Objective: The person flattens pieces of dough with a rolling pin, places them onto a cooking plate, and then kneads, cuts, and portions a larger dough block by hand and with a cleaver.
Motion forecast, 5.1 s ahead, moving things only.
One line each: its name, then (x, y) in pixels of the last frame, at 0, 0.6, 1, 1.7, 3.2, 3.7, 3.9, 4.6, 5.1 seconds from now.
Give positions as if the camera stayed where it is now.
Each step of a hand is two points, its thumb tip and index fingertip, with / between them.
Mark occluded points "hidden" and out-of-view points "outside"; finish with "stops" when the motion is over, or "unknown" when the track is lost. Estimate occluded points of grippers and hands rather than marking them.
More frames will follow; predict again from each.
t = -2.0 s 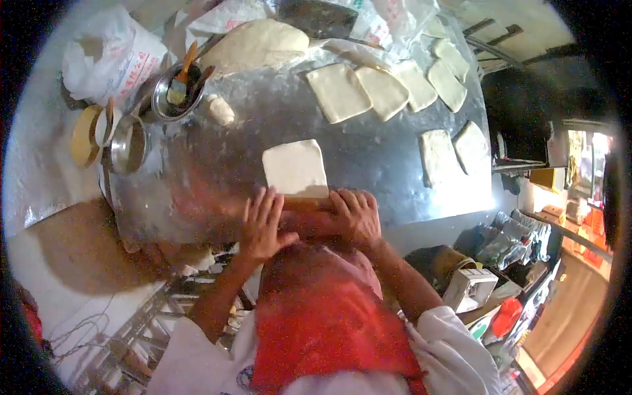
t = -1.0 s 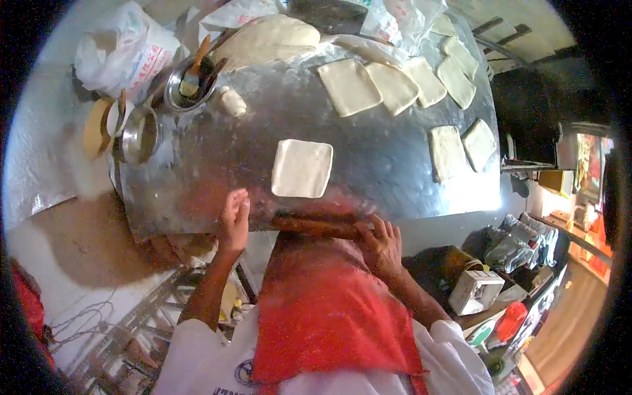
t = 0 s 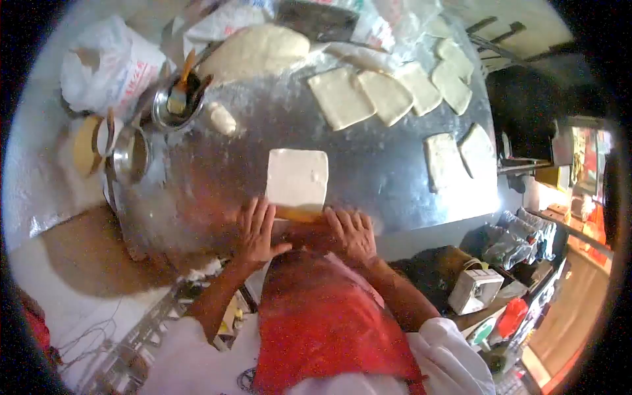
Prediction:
wooden rolling pin: (299, 214) (401, 241) (373, 244) (331, 175) (334, 173) (284, 170) (282, 164) (291, 206) (286, 109)
flat square dough sheet: (297, 179) (300, 186) (389, 170) (392, 162) stops
small dough piece: (222, 118) (222, 118) (222, 118) (245, 143) (285, 172) (270, 177) (270, 177) (270, 177) (277, 171)
left hand: (289, 239)/(271, 203) (288, 169)/(288, 160) (356, 151)/(352, 140) (251, 135)/(232, 117) (290, 166)/(272, 147) (262, 146)/(248, 121) (257, 133)/(244, 110) (266, 196)/(243, 169) (269, 184)/(265, 182)
right hand: (333, 236)/(329, 209) (406, 271)/(414, 259) (386, 274)/(393, 259) (361, 210)/(363, 188) (364, 212)/(366, 194) (312, 175)/(314, 146) (302, 171)/(310, 135) (324, 212)/(316, 196) (283, 200)/(298, 171)

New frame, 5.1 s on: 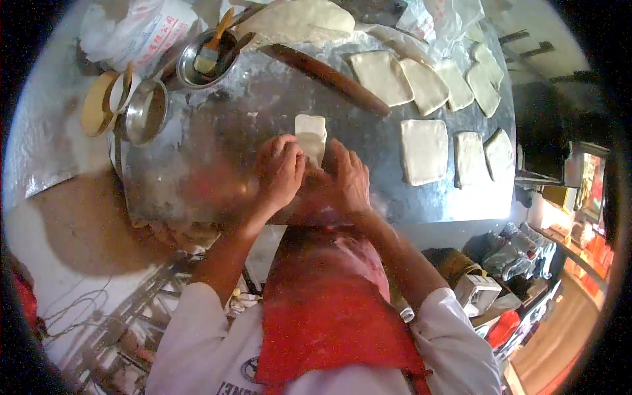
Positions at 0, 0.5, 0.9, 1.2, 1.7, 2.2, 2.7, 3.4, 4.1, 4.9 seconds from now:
wooden rolling pin: (328, 78) (328, 78) (322, 77) (327, 95) (377, 160) (341, 166) (312, 163) (316, 156) (333, 196) (326, 212)
small dough piece: (310, 141) (310, 146) (311, 155) (313, 160) (316, 167) (310, 147) (310, 147) (310, 147) (307, 146) (323, 145)
left hand: (299, 155)/(296, 152) (304, 121)/(308, 109) (298, 165)/(305, 157) (342, 157)/(333, 125) (343, 142)/(338, 104) (300, 126)/(285, 99) (304, 161)/(284, 121) (312, 162)/(295, 119) (287, 131)/(284, 122) (307, 163)/(304, 134)
right hand: (313, 174)/(331, 145) (313, 160)/(341, 129) (351, 129)/(352, 101) (356, 132)/(357, 107) (386, 207)/(398, 185) (380, 214)/(391, 183) (333, 182)/(346, 148) (340, 166)/(348, 133) (363, 209)/(363, 186) (366, 210)/(371, 192)

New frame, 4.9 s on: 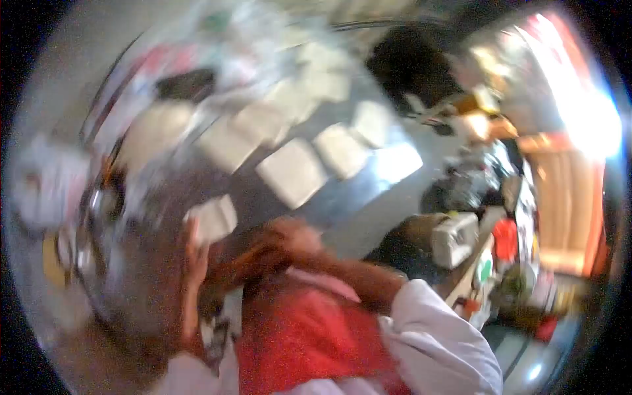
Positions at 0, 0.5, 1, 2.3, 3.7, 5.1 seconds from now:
wooden rolling pin: (242, 267) (195, 211) (192, 229) (201, 231) (178, 203) (454, 158)
small dough piece: (212, 219) (209, 224) (209, 224) (209, 224) (209, 224) (444, 208)
left hand: (207, 240)/(195, 219) (191, 212)/(168, 194) (220, 253)/(187, 226) (192, 223)/(174, 206) (215, 265)/(206, 245) (469, 188)/(465, 190)
right hand: (272, 248)/(267, 232) (220, 210)/(218, 174) (245, 237)/(240, 207) (252, 235)/(245, 211) (223, 232)/(204, 203) (464, 208)/(454, 208)

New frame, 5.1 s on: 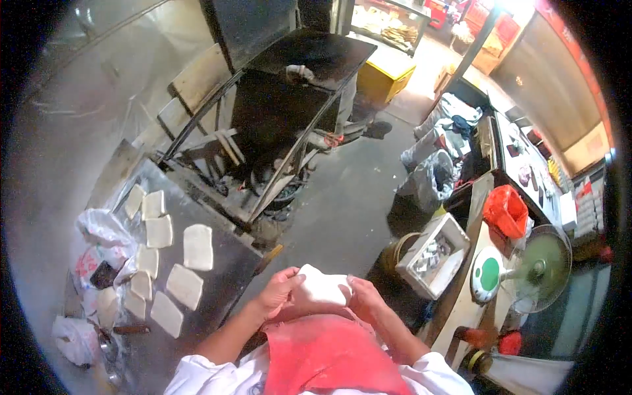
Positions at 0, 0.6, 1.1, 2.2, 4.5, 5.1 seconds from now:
small dough piece: (322, 286) (363, 199) (327, 158) (289, 60) (283, 54) (283, 54)
flat square dough sheet: (159, 232) (159, 232) (159, 232) hidden (224, 150) (296, 99)
left hand: (302, 272)/(308, 271) (343, 183)/(346, 183) (307, 146)/(310, 144) (278, 45)/(275, 49) (207, 149)/(210, 144) (279, 92)/(281, 96)
right hand: (350, 275)/(339, 278) (386, 180)/(379, 178) (346, 127)/(342, 134) (301, 37)/(299, 42) (256, 136)/(263, 136) (309, 81)/(306, 84)

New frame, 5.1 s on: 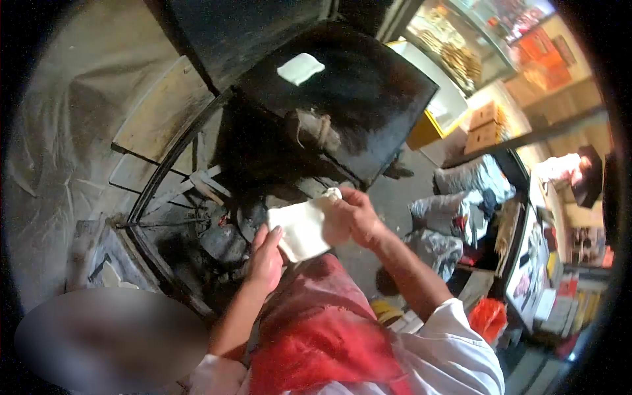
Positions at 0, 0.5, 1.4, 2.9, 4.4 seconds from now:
flat square dough sheet: (304, 227) (321, 88) stops
flat square dough sheet: hidden hidden (141, 286) (355, 132) (351, 116)
flat square dough sheet: (188, 354) (188, 354) (188, 354) hidden (197, 343)
left hand: (278, 229)/(280, 219) (271, 158)/(270, 154) (133, 292)/(130, 289) (332, 132)/(326, 134) (191, 356)/(184, 350)
right hand: (332, 198)/(327, 196) (338, 77)/(339, 74) (353, 314)/(357, 314) (376, 108)/(371, 114) (271, 331)/(268, 321)

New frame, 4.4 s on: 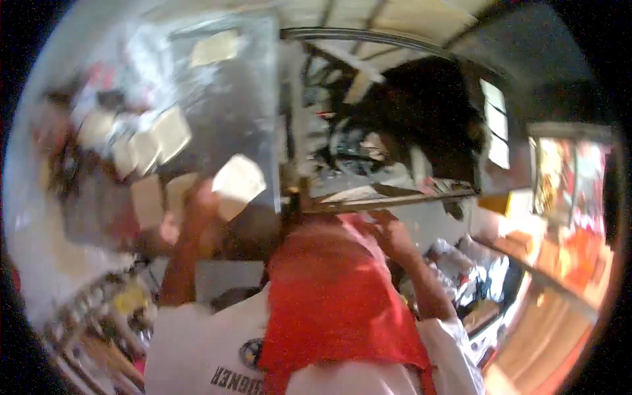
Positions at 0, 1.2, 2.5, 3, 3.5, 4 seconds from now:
flat square dough sheet: (237, 186) (516, 121) (512, 109) stops
flat square dough sheet: (180, 193) (180, 193) (189, 198) (483, 178) (538, 141) (530, 129)
left hand: (215, 194)/(212, 181) (527, 118)/(520, 108) (185, 211)/(178, 209) (432, 147)/(429, 136) (517, 135)/(513, 120) (426, 155)/(417, 149)
right hand: (367, 230)/(368, 219) (533, 126)/(526, 121) (383, 213)/(383, 206) (474, 176)/(457, 166) (533, 147)/(528, 146) (505, 131)/(509, 125)

